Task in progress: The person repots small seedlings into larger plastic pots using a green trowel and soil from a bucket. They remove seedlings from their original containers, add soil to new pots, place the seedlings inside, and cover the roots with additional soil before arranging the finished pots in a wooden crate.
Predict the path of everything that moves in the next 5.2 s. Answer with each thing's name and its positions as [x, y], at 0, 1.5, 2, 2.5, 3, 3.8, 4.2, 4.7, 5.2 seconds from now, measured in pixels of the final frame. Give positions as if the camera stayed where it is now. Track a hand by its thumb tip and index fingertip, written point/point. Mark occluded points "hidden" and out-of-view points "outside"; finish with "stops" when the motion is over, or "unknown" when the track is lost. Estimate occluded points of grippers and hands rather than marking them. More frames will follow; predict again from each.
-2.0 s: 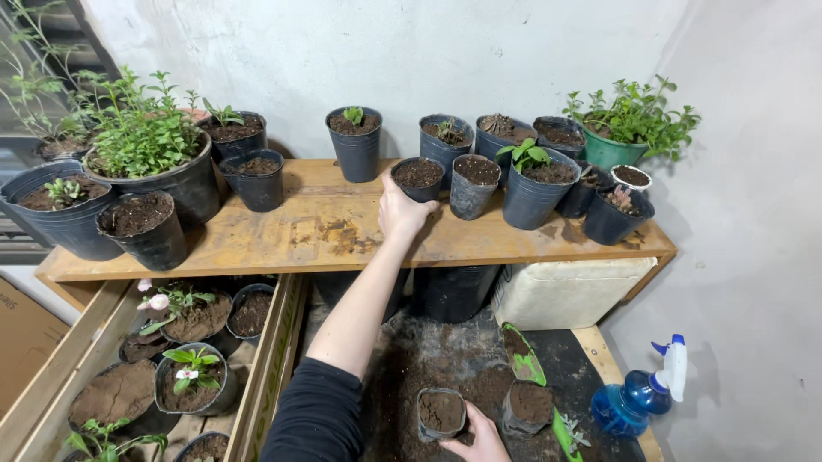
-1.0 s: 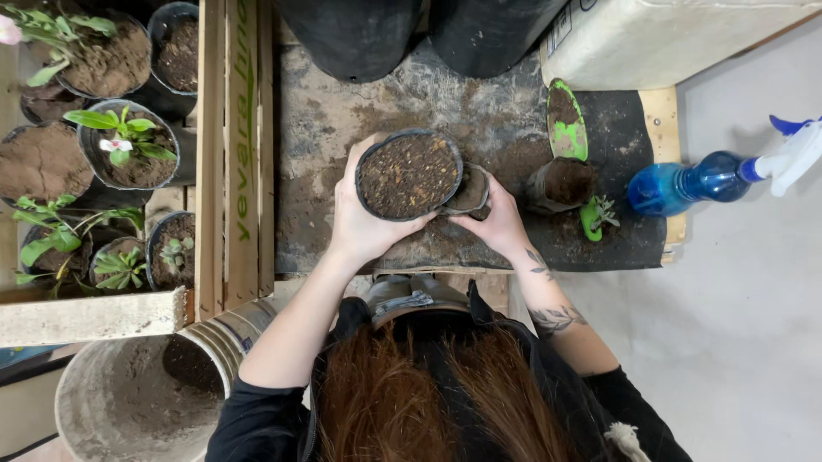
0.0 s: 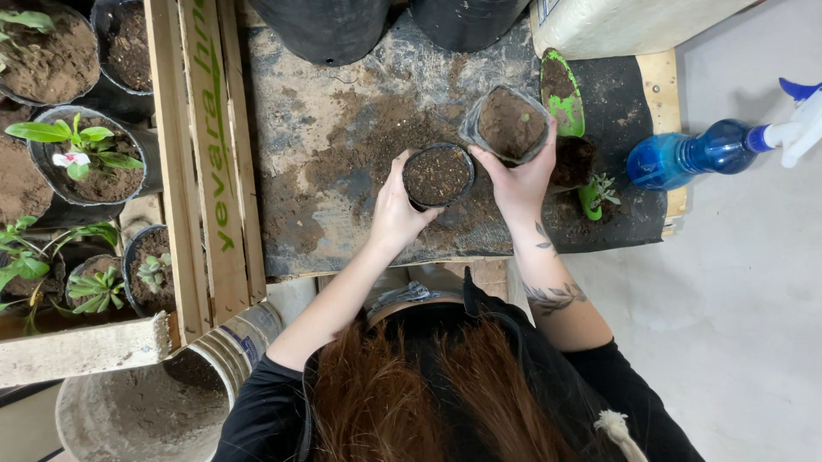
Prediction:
round black plastic pot of soil: [438, 176] [417, 155] stops
squarish grey nursery bag of soil: [509, 126] [491, 193] [494, 194] [500, 191] [486, 194] [496, 197] [496, 197] [496, 197] [485, 177]
left hand: [443, 206]/[416, 146] [491, 217]/[478, 206] [502, 220]/[480, 206] [511, 195]/[489, 200] [515, 95]/[483, 123] [569, 139]/[572, 126] [570, 156]/[593, 152] [504, 178]/[513, 184] [493, 213]/[488, 169]
right hand: [475, 145]/[544, 109] [474, 219]/[487, 172] [473, 219]/[488, 177] [479, 213]/[489, 179] [465, 218]/[493, 180] [501, 247]/[526, 204] [521, 249]/[544, 218] [503, 241]/[524, 199] [491, 210]/[498, 167]

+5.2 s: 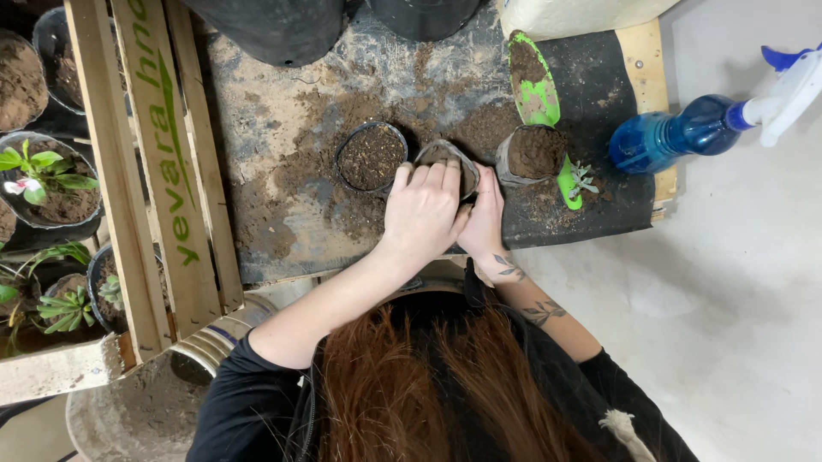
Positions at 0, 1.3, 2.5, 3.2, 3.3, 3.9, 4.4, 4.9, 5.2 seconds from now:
squarish grey nursery bag of soil: [448, 171] [439, 177] [426, 146] [430, 144] [432, 143] [425, 145] stops
grey nursery bag heaped with soil: [530, 155] [530, 155] [491, 167] [492, 166] [493, 166] [509, 162] [509, 162] [502, 163] [493, 159]
left hand: [462, 207]/[452, 162] [430, 211]/[439, 184] [428, 182]/[435, 155] [458, 147]/[437, 136] [458, 138]/[437, 127] [516, 178]/[514, 150] [532, 189]/[516, 117] [516, 220]/[502, 152] [515, 215]/[492, 152]
right hand: [464, 203]/[467, 159] [506, 199]/[550, 179] [459, 183]/[514, 144] [456, 192]/[517, 145] [456, 197]/[520, 143] [470, 215]/[542, 159] [486, 204]/[522, 151] [481, 206]/[505, 145] [487, 208]/[497, 144]

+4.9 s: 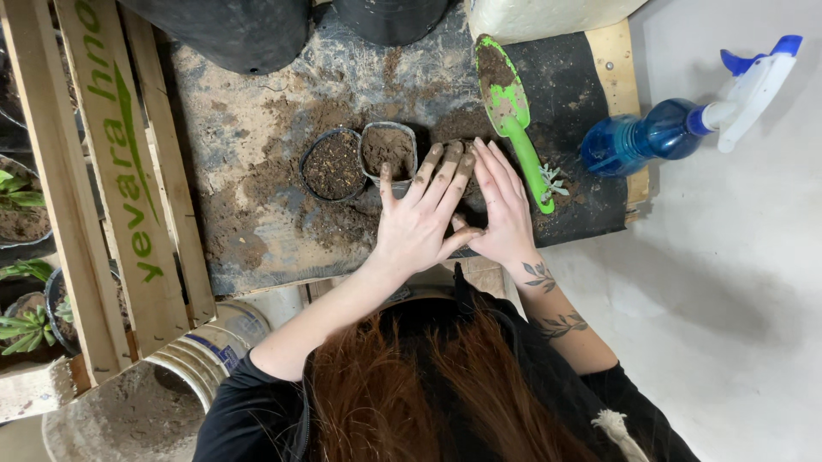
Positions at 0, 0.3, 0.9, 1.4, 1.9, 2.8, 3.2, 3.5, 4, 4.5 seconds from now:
left hand: [483, 227]/[465, 160] [482, 222]/[458, 158] [483, 230]/[458, 179] [406, 190]/[409, 138] [394, 182]/[409, 162] [506, 162]/[493, 154] [497, 199]/[489, 146] [499, 211]/[484, 141] [356, 215]/[291, 140] [354, 197]/[301, 145]
right hand: [450, 212]/[470, 152] [457, 213]/[462, 151] [464, 225]/[463, 164] [460, 222]/[511, 158] [462, 231]/[511, 172] [468, 232]/[516, 177] [468, 219]/[509, 168] [472, 212]/[509, 160] [408, 246]/[401, 211] [367, 234]/[358, 176]

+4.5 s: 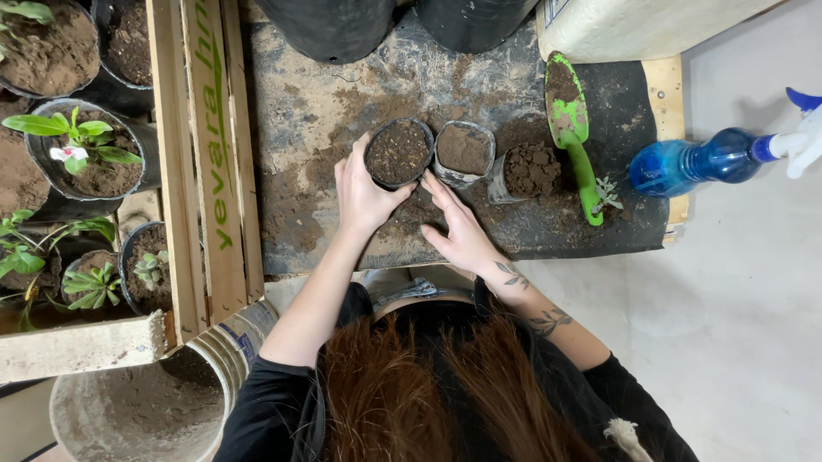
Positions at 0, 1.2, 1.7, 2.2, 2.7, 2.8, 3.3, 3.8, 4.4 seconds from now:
round black plastic pot of soil: [398, 154] [395, 148] [383, 136] [395, 144] [388, 138] stops
squarish grey nursery bag of soil: [464, 153] [449, 158] [439, 181] [445, 187] [460, 203] [462, 203] [454, 189] [451, 181] [445, 185]
left hand: [415, 191]/[372, 134] [398, 187]/[408, 152] [406, 174]/[401, 141] [423, 136]/[402, 133] [498, 160]/[482, 160] [495, 174]/[481, 165] [458, 183]/[453, 159] [474, 215]/[465, 189] [410, 159]/[406, 140]
right hand: [426, 227]/[427, 169] [453, 190]/[437, 123] [452, 211]/[424, 165] [429, 221]/[480, 140] [434, 231]/[476, 167] [433, 231]/[475, 169] [434, 224]/[467, 167] [444, 211]/[461, 169] [440, 214]/[465, 168]

